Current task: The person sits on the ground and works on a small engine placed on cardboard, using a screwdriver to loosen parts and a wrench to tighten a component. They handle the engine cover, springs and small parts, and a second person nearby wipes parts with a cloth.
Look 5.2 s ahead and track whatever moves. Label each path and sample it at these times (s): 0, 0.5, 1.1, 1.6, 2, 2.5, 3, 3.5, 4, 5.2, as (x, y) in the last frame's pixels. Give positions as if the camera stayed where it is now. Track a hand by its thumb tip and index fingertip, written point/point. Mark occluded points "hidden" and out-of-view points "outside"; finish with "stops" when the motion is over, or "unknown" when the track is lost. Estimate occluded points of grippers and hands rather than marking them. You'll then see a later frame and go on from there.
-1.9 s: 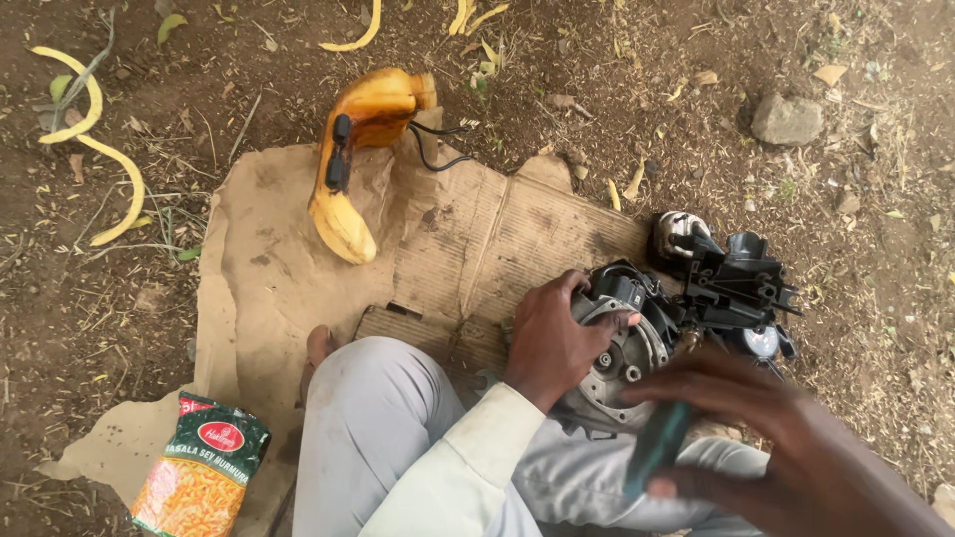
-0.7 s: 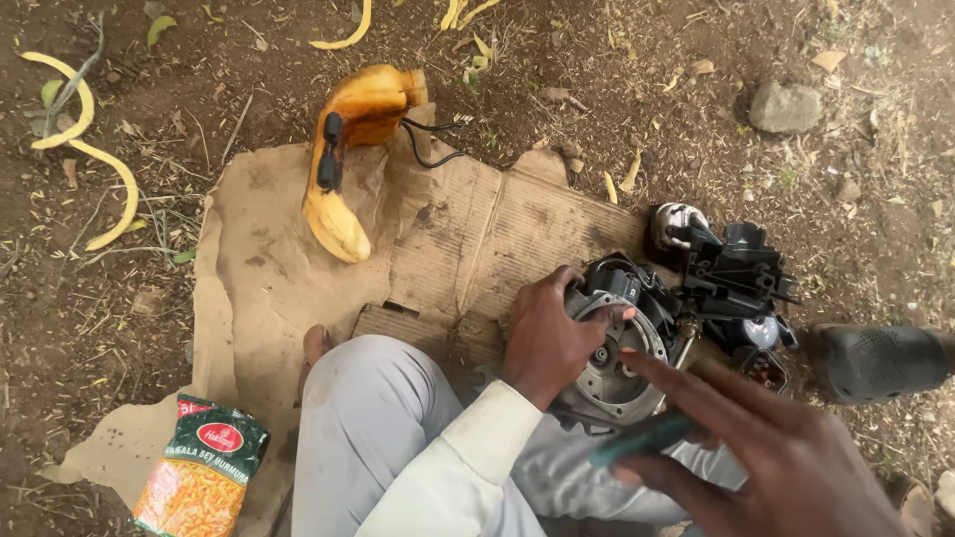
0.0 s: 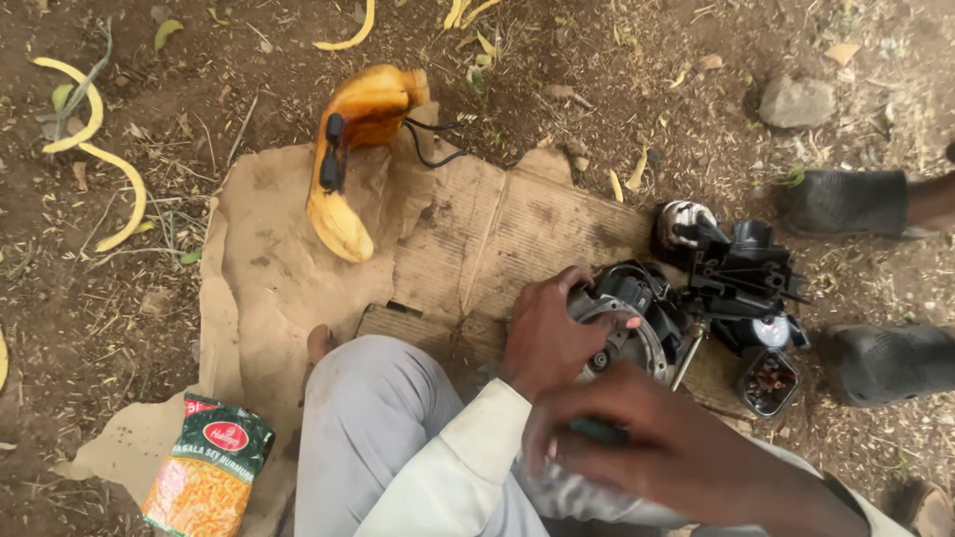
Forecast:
small engine with round grey metal housing: (619, 337) (616, 330) (610, 333) (602, 344) (603, 328) (589, 353) (576, 352) (577, 353) (576, 353) (583, 349)
screwdriver with green handle: (597, 427) (588, 403) (594, 413) (560, 415) (594, 404) (717, 443) (666, 402) hidden hidden hidden
left hand: (631, 320)/(582, 278) (628, 325)/(585, 286) (616, 323)/(585, 285) (613, 328)/(586, 275) (613, 330)/(583, 283) (611, 328)/(582, 280) (586, 327)/(549, 285) (591, 313)/(553, 291) (585, 294)/(557, 291) (586, 288)/(565, 279)
right hand: (567, 459)/(553, 478) (559, 423)/(534, 425) (564, 441)/(558, 445) (524, 435)/(520, 453) (572, 434)/(555, 452) (716, 400)/(704, 384) (599, 404)/(600, 368) (634, 394)/(636, 361) (614, 367)/(615, 318) (609, 432)/(629, 334)

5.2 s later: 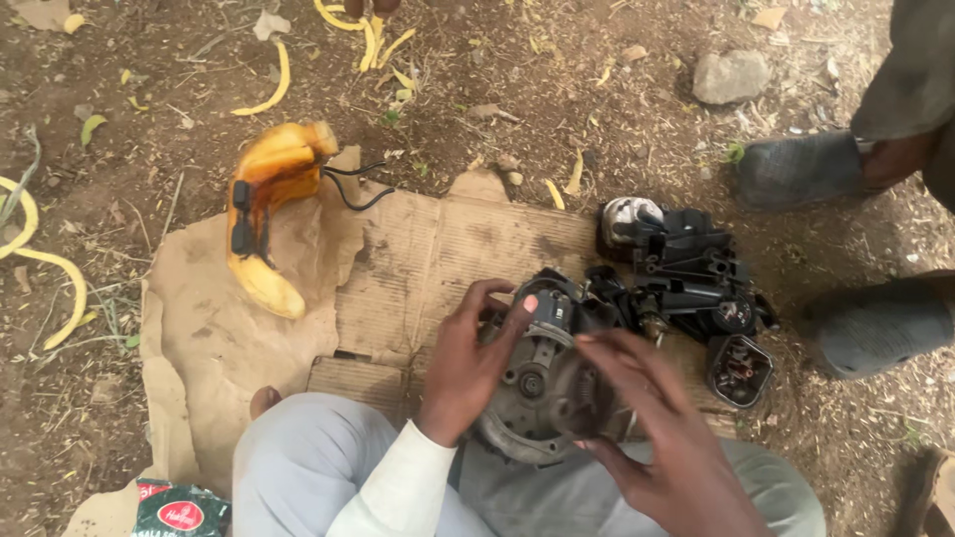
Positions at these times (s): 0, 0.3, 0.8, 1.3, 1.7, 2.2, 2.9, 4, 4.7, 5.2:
dark round clutch with spring: (585, 397) (546, 389) (543, 390) (544, 388) (551, 389) (551, 393) (552, 397) (550, 407) stops
left hand: (530, 305)/(516, 297) (524, 311)/(522, 321) (523, 353)/(519, 324) (526, 338)/(522, 321) (531, 323)/(529, 329) (524, 319)/(521, 325) (537, 349)/(531, 330) (517, 379)/(527, 336) (515, 367)/(529, 340) (515, 378)/(528, 341)
right hand: (584, 449)/(583, 345) (582, 437)/(524, 351) (565, 447)/(557, 371) (525, 434)/(552, 375) (541, 434)/(558, 368) (537, 439)/(560, 378) (589, 447)/(550, 400) (538, 467)/(593, 381) (547, 471)/(549, 428) (547, 476)/(539, 426)

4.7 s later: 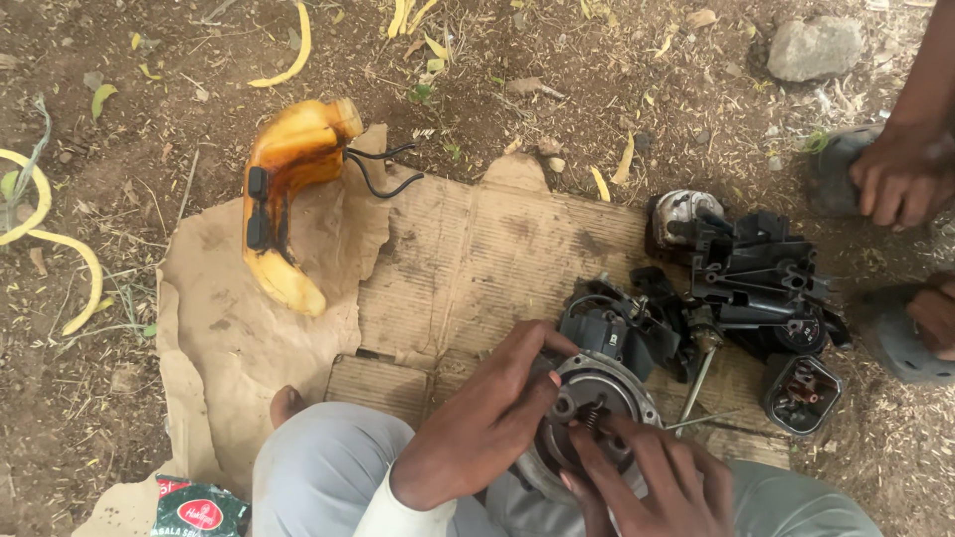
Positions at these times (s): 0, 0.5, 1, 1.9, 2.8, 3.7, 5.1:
small engine with round grey metal housing: (597, 394) (593, 394) (595, 396) (573, 397) (573, 391) (584, 393) (597, 391)
dark round clutch with spring: (591, 421) (589, 421) (589, 421) (564, 416) (566, 410) (579, 416) (597, 412)
small metal bolt: hidden hidden hidden hidden hidden (713, 425) (628, 411)
left hand: (551, 381)/(567, 351) (550, 394)/(566, 353) (547, 400)/(566, 345) (528, 386)/(539, 351) (533, 380)/(544, 345) (550, 385)/(560, 346) (579, 381)/(584, 337)
right hand: (575, 481)/(579, 436) (574, 486)/(569, 434) (574, 479)/(571, 434) (792, 429)/(797, 402) (765, 400)/(776, 386) (718, 442)/(733, 423) (647, 451)/(633, 422)

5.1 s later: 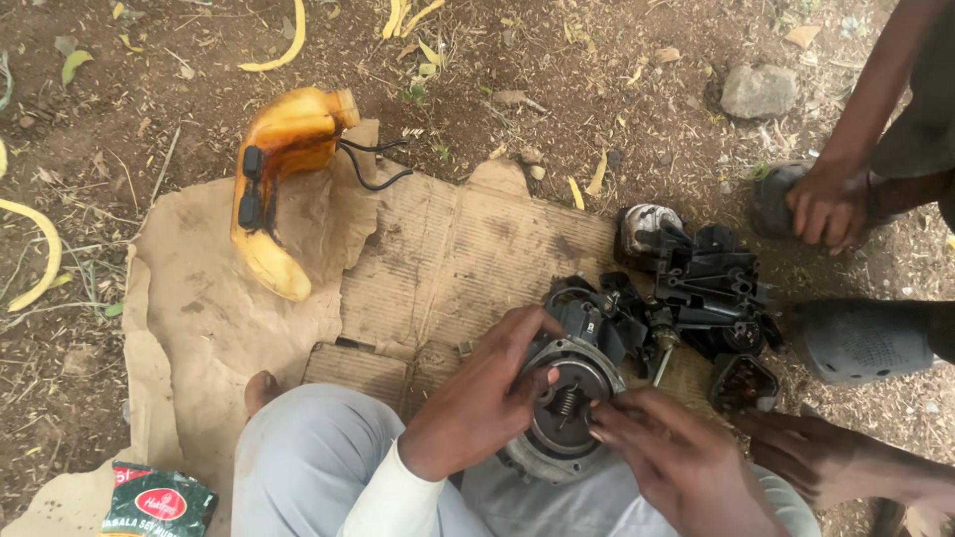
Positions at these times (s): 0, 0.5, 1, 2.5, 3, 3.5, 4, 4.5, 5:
small metal bolt: (594, 406) hidden hidden (601, 419) (618, 420) (635, 420) (632, 413) (601, 415) (600, 412)
left hand: (554, 373)/(560, 332) (557, 378)/(579, 348) (564, 374)/(583, 352) stops
right hand: (610, 443)/(598, 415) (624, 449)/(594, 406) (610, 441)/(590, 418) (616, 453)/(605, 411) (613, 459)/(601, 424) (601, 414)/(630, 402) (606, 414)/(628, 387) (635, 446)/(615, 414) (626, 441)/(612, 411)

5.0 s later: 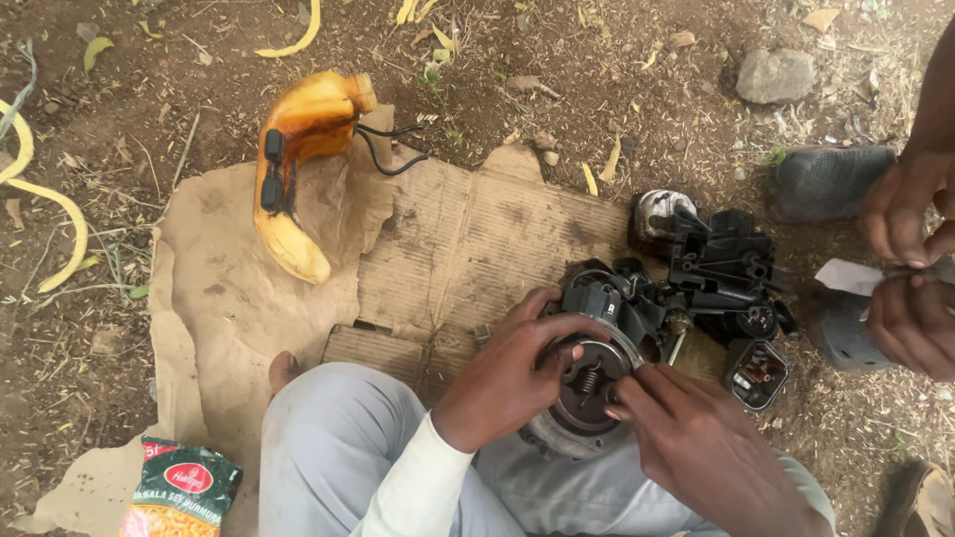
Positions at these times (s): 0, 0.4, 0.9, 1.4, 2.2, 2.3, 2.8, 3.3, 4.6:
left hand: (583, 356)/(603, 332) (597, 420)/(611, 336) (583, 449)/(612, 332) (584, 449)/(612, 332) (584, 448)/(612, 333) (585, 447)/(612, 331) (590, 449)/(618, 332) (584, 445)/(616, 332) (580, 450)/(591, 341)
right hand: (638, 423)/(624, 394) (647, 431)/(630, 394) (656, 442)/(624, 394) (624, 415)/(635, 392) (630, 435)/(620, 386) (632, 434)/(619, 387) (665, 443)/(627, 397) (660, 443)/(634, 392) (593, 436)/(596, 353)

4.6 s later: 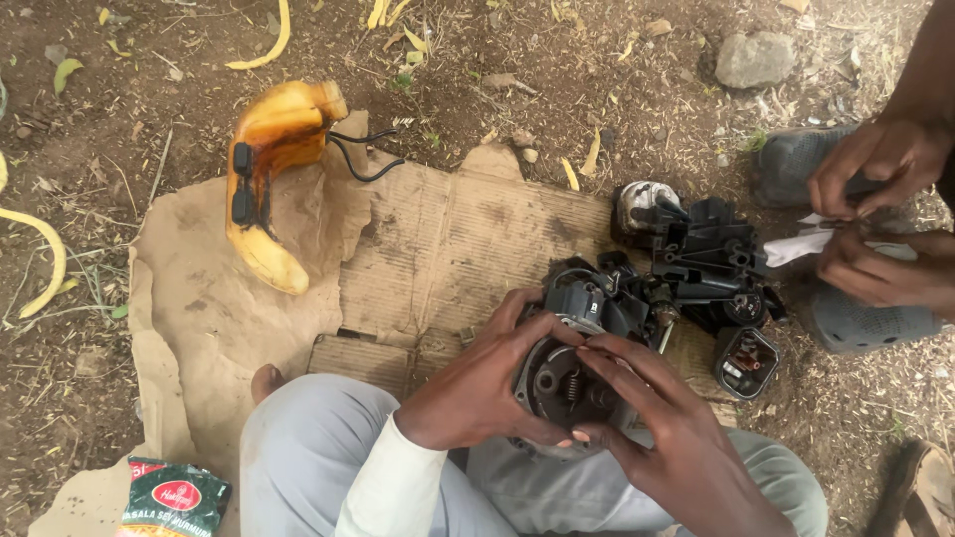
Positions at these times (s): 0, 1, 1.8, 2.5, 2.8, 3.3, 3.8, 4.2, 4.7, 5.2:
dark round clutch with spring: (575, 388) (575, 385) (557, 384) (555, 383) (559, 382) (565, 387) stops
left hand: (569, 449)/(576, 338) (569, 432)/(583, 333) (550, 429)/(569, 334) (552, 432)/(568, 335) (557, 433)/(571, 334) (554, 447)/(569, 340) (556, 444)/(573, 339) (553, 442)/(572, 340) (557, 445)/(575, 339) (560, 445)/(579, 341)
right hand: (585, 434)/(583, 350) (585, 438)/(589, 357) (565, 439)/(566, 349) (555, 438)/(563, 350) (556, 437)/(566, 349) (586, 431)/(596, 375) (595, 415)/(613, 398) (599, 401)/(626, 393) (598, 395)/(623, 394) (613, 427)/(610, 398)

